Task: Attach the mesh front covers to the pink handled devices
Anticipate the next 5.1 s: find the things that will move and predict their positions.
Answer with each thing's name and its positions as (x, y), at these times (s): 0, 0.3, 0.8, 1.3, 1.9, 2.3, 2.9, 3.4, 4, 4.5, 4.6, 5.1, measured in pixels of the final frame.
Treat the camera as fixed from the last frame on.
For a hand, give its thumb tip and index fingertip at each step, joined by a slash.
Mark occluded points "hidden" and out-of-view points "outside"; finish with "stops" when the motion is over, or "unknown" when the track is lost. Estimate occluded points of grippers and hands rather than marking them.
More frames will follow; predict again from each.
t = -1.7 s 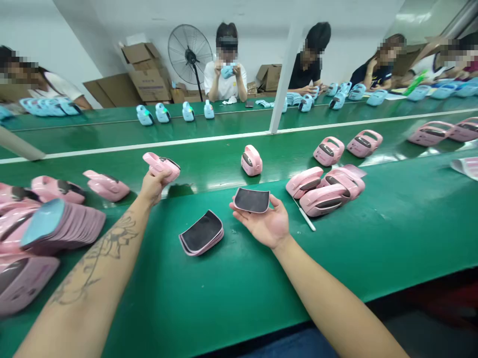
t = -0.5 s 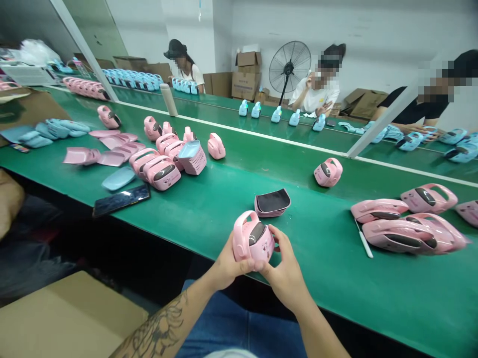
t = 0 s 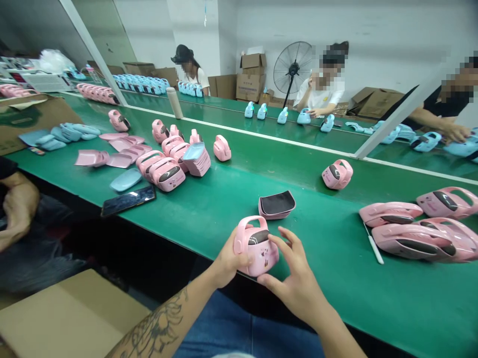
pink handled device: (255, 246) (252, 241) (250, 253) (248, 272) (265, 266) (242, 257) (262, 271) (244, 303) (231, 318) (235, 326) (231, 331) (234, 327)
pink mesh front cover: (262, 257) (257, 251) (257, 264) (252, 285) (268, 279) (235, 271) (262, 284) (242, 317) (230, 332) (233, 336) (233, 336) (236, 340)
left hand: (254, 259)/(255, 229) (251, 256)/(259, 225) (247, 267)/(254, 233) (236, 293)/(249, 247) (253, 283)/(263, 244) (212, 228)/(239, 236) (247, 297)/(242, 236) (241, 327)/(246, 272) (232, 354)/(234, 297) (239, 357)/(239, 310) (239, 357)/(239, 312) outside/(238, 304)
right hand: (260, 273)/(267, 237) (260, 265)/(254, 243) (258, 280)/(255, 254) (267, 292)/(241, 269) (271, 283)/(268, 253) (231, 284)/(261, 245) (263, 291)/(278, 250) (251, 331)/(254, 275) (233, 334)/(227, 298) (237, 344)/(237, 301) stops

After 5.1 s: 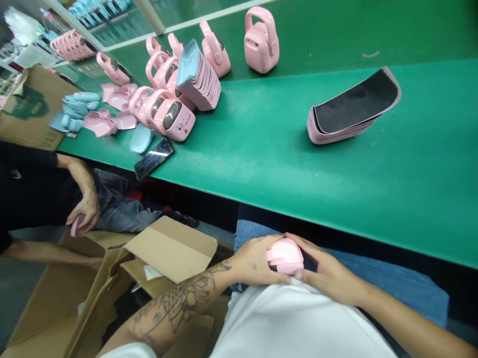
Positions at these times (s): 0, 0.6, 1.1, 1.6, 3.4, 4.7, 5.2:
pink handled device: (285, 257) (272, 258) (273, 265) (297, 252) outside outside outside
pink handled device: (261, 41) (261, 41) (261, 41) (261, 41) (261, 41) (296, 22) (258, 38)
pink mesh front cover: (288, 266) hidden hidden (307, 264) (442, 22) outside outside
pink mesh front cover: (355, 102) (355, 102) (355, 102) (355, 102) (340, 107) outside outside
left hand: (291, 284)/(285, 237) (282, 283)/(277, 237) (291, 288)/(277, 247) (298, 279)/(287, 234) (335, 137)/(336, 115) (304, 56)/(267, 29) (244, 27)/(259, 28)
right hand: (291, 273)/(284, 236) (277, 275)/(272, 236) (280, 280)/(270, 246) (310, 265)/(305, 234) outside outside/(470, 36) outside

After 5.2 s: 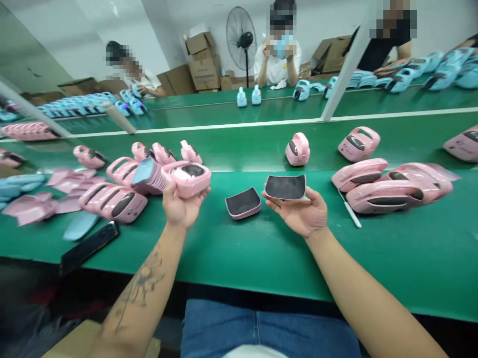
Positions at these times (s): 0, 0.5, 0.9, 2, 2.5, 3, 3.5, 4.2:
pink handled device: (187, 178) (207, 300) (215, 310) (213, 350) (227, 336) (221, 322) (215, 318) (219, 351)
pink mesh front cover: (285, 187) (242, 297) (232, 321) outside (233, 344) (223, 324) (219, 321) outside
left hand: (176, 178)/(190, 169) (193, 335)/(204, 269) outside/(209, 276) outside/(214, 320) (221, 331)/(232, 324) (210, 312)/(223, 304) (198, 320)/(214, 298) outside/(217, 317)
right hand: (305, 186)/(278, 183) (227, 330)/(240, 267) outside/(235, 286) outside outside/(221, 321) (231, 326)/(237, 315) (227, 313)/(219, 328) outside/(221, 324)

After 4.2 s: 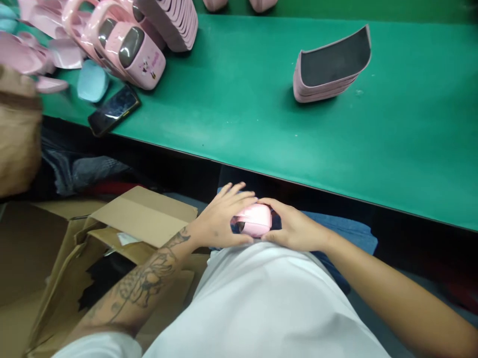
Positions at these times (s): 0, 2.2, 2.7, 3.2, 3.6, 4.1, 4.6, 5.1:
pink handled device: (252, 219) (310, 202) (400, 70) outside outside outside stops
pink mesh front cover: (255, 230) hidden hidden outside outside outside stops
pink mesh front cover: (334, 62) (334, 62) (334, 62) (334, 62) (334, 62) (336, 44) (341, 35) (475, 22)
left hand: (249, 242)/(252, 198) (286, 195)/(306, 197) (287, 156)/(295, 129) (256, 121)/(261, 121) (300, 98)/(311, 75) (329, 63)/(328, 73) (332, 60)/(333, 66) (446, 36)/outside

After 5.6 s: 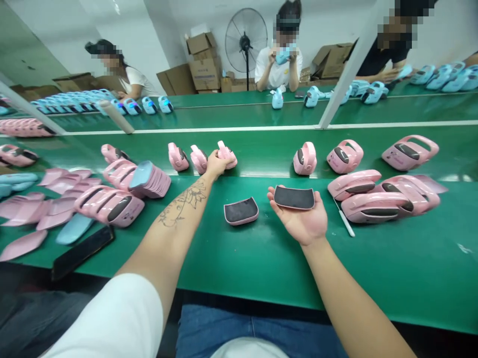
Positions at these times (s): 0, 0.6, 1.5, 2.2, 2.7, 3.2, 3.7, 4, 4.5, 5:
pink handled device: (227, 155) (213, 273) (230, 286) (237, 308) (240, 297) (231, 271) (230, 270) (213, 273) (196, 299) (206, 349)
pink mesh front cover: (294, 198) (234, 281) (227, 310) (235, 337) (239, 326) (228, 285) (229, 283) (208, 281) (192, 322) outside
left hand: (236, 154)/(228, 150) (200, 304)/(199, 259) (213, 304)/(225, 272) (227, 344)/(230, 291) (237, 329)/(242, 286) (212, 274)/(230, 262) (211, 268)/(230, 258) (187, 274)/(213, 259) (165, 321)/(199, 285) outside/(197, 328)
right hand: (315, 188)/(283, 187) (225, 310)/(235, 253) (226, 342)/(215, 298) (239, 354)/(223, 326) outside/(229, 302) (242, 324)/(233, 279) (238, 319)/(239, 273) (232, 280)/(230, 308) (207, 314)/(197, 320) outside/(202, 328)

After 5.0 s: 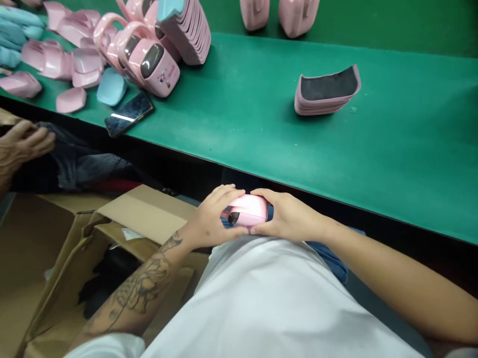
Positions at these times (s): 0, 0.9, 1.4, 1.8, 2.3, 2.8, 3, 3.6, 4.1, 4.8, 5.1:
pink handled device: (246, 211) (246, 218) (255, 217) (287, 231) (349, 224) outside outside outside stops
pink handled device: (298, 17) (298, 17) (298, 17) (298, 17) (298, 17) (298, 17) (298, 17) (298, 17) (298, 17) outside (262, 145)
pink mesh front cover: (250, 219) hidden hidden hidden (345, 241) (441, 73) outside outside stops
pink mesh front cover: (329, 87) (329, 87) (329, 87) (329, 87) (329, 87) (329, 87) (319, 82) (319, 86) (447, 42) (467, 39) (316, 141)
left hand: (245, 233)/(242, 195) (254, 231)/(249, 206) (255, 231)/(256, 205) (273, 238)/(288, 213) (349, 260)/(341, 202) (336, 102)/(344, 36) (308, 101)/(312, 96) (306, 102)/(311, 106) (407, 43)/outside outside (271, 135)/(271, 105)
right hand: (252, 231)/(247, 197) (251, 232)/(247, 206) (260, 229)/(258, 202) (285, 261)/(286, 208) (386, 247)/(323, 210) outside/(476, 48) outside (465, 10)/outside outside/(444, 4) outside/(476, 1) (330, 143)/(324, 110)

